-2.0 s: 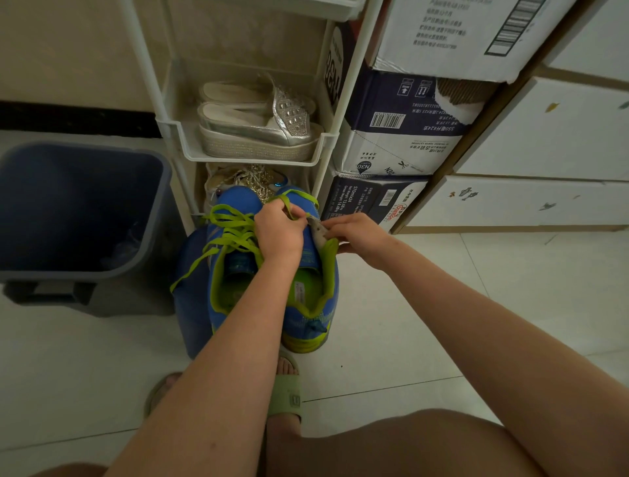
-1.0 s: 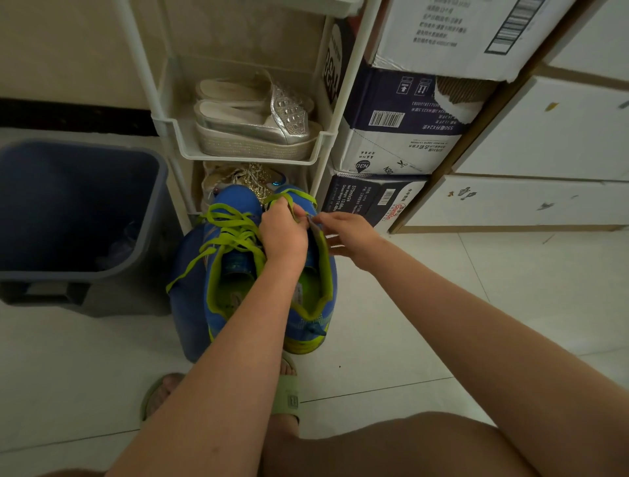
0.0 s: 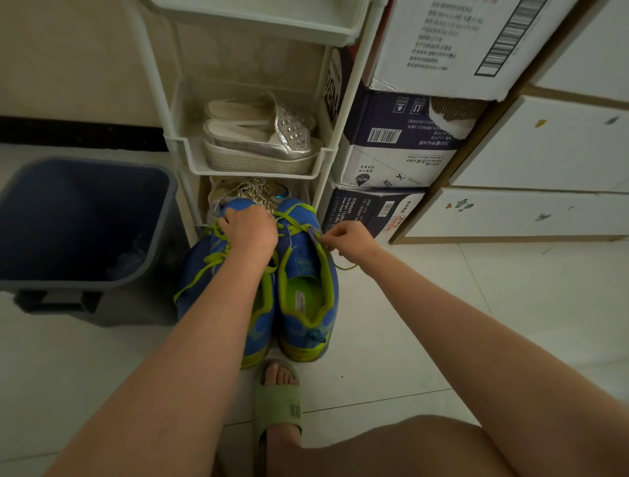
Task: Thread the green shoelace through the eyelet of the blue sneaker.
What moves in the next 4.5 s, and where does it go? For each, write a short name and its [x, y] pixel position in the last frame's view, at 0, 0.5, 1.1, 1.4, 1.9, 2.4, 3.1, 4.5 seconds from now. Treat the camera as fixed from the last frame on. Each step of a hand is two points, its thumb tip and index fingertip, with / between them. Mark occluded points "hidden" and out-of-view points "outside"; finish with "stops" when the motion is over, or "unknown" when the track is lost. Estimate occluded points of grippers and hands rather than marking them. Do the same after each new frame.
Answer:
left hand: [264, 209]/[262, 222] [282, 206]/[271, 213] [317, 171]/[323, 159] [280, 174]/[287, 173] [265, 218]/[266, 204] [280, 220]/[272, 201] [279, 220]/[284, 216] [285, 230]/[286, 227]
right hand: [322, 237]/[324, 246] [317, 235]/[318, 244] [317, 232]/[319, 243] [360, 213]/[349, 220] [331, 225]/[336, 241] [347, 216]/[348, 225] [320, 231]/[316, 229] [325, 230]/[323, 240]

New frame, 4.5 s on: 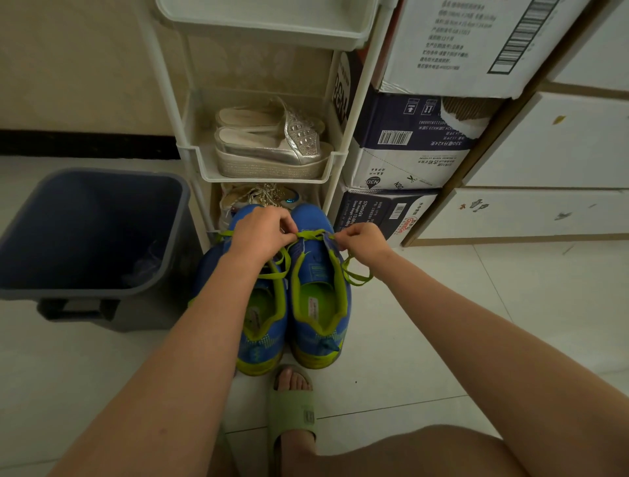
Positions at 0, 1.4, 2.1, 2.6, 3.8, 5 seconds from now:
green shoelace: [313, 234] [317, 234] [316, 234] [313, 237] [306, 234] [298, 235]
left hand: [297, 235]/[298, 232] [299, 226]/[307, 226] [299, 222]/[290, 238] [306, 252]/[315, 238] [310, 251]/[298, 249] [290, 237]/[292, 244]
right hand: [337, 234]/[335, 244] [342, 242]/[339, 252] [343, 235]/[332, 235] [317, 227]/[312, 226] [316, 236]/[310, 236] [299, 239]/[297, 238]

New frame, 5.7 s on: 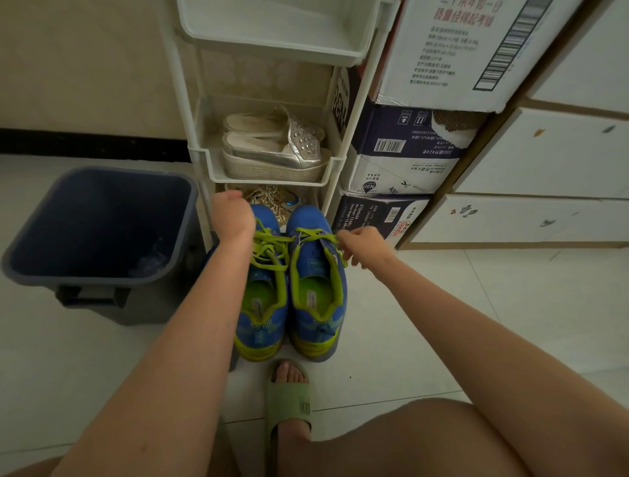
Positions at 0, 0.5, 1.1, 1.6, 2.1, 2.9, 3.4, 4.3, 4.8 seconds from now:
green shoelace: [307, 235] [311, 236] [312, 236] [313, 236] [312, 237] [305, 235] [306, 235] [306, 235] [288, 230]
left hand: [234, 205]/[244, 196] [285, 231]/[290, 231] [291, 231]/[298, 222] [284, 232]/[291, 232] [273, 217]/[276, 229] [276, 235]/[278, 237] [285, 228]/[289, 229] [274, 235]/[268, 242] [281, 239]/[271, 241]
right hand: [340, 234]/[340, 254] [318, 245]/[331, 262] [336, 248]/[333, 257] [318, 243]/[329, 257] [335, 240]/[333, 249] [316, 233]/[325, 239] [311, 238]/[323, 243] [318, 246]/[324, 251] [285, 234]/[282, 234]

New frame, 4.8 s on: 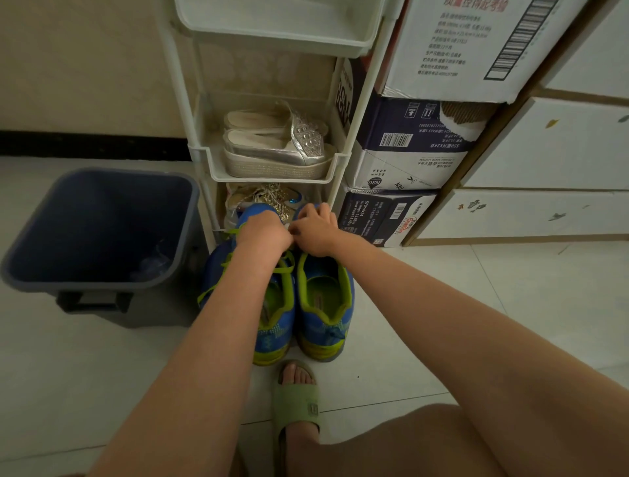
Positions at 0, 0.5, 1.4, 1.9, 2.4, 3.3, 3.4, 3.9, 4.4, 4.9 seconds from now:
green shoelace: [293, 229] [302, 229] [303, 215] [322, 162] [317, 210] [322, 205] [318, 212] [308, 211] [315, 222] [312, 213]
left hand: [285, 239]/[276, 241] [280, 244]/[269, 241] [295, 191]/[311, 214] [284, 140]/[291, 147] [325, 188]/[318, 176] [325, 201]/[335, 202] [316, 188]/[322, 186] [301, 185]/[302, 183] [326, 204]/[330, 207] [326, 217]/[322, 211]
right hand: [290, 234]/[287, 233] [287, 213]/[292, 224] [304, 167]/[296, 180] [340, 179]/[329, 183] [346, 158]/[322, 192] [349, 160]/[324, 195] [332, 171]/[317, 217] [304, 218]/[304, 220] [314, 216]/[312, 225] [325, 212]/[327, 217]

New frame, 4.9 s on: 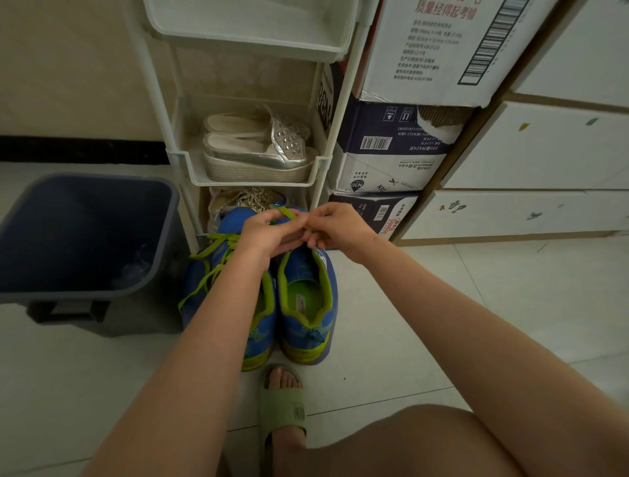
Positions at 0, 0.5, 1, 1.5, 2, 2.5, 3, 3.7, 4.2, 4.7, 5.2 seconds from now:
green shoelace: [292, 216] [295, 234] [299, 230] [301, 233] [303, 233] [318, 240] [301, 238] [302, 238] [315, 241] stops
left hand: [306, 220]/[301, 215] [284, 225]/[283, 223] [310, 237]/[299, 230] [306, 239]/[300, 235] [309, 237]/[300, 231] [304, 210]/[299, 203] [262, 225]/[264, 212] [289, 227]/[285, 224] [277, 228]/[284, 221] [281, 233]/[298, 231] [273, 225]/[283, 222]
right hand: [305, 215]/[307, 221] [319, 245]/[323, 253] [327, 250]/[319, 251] [327, 251]/[315, 248] [320, 243]/[318, 248] [383, 218]/[370, 218] [318, 247]/[323, 254] [324, 247]/[319, 242] [384, 244]/[383, 243] [336, 232]/[327, 237] [337, 237]/[343, 247]

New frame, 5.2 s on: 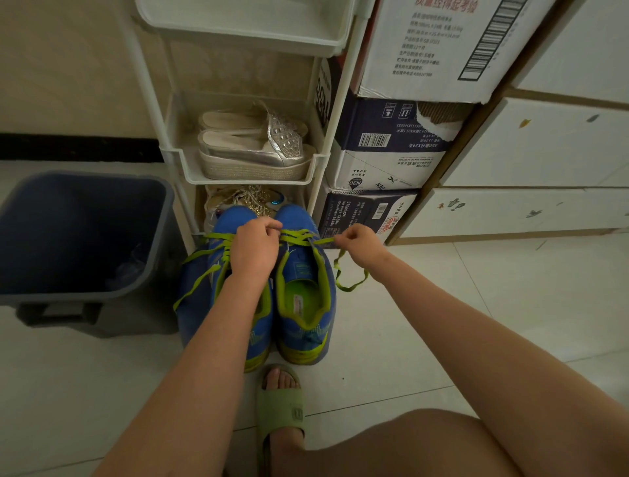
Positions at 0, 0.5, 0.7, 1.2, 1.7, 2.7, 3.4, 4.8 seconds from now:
green shoelace: [310, 241] [308, 241] [302, 237] [285, 236] [282, 236] [298, 240] stops
left hand: [269, 224]/[280, 221] [273, 222]/[274, 231] [301, 248]/[277, 249] [277, 252]/[273, 245] [277, 250]/[276, 244] [274, 241]/[268, 244] [251, 217]/[260, 222] [262, 241]/[265, 243]
right hand: [335, 236]/[341, 246] [340, 239]/[342, 248] [315, 235]/[309, 235] [287, 248]/[285, 244] [282, 251]/[283, 244] [302, 268]/[320, 277] [308, 272]/[319, 279] [302, 269]/[317, 275]

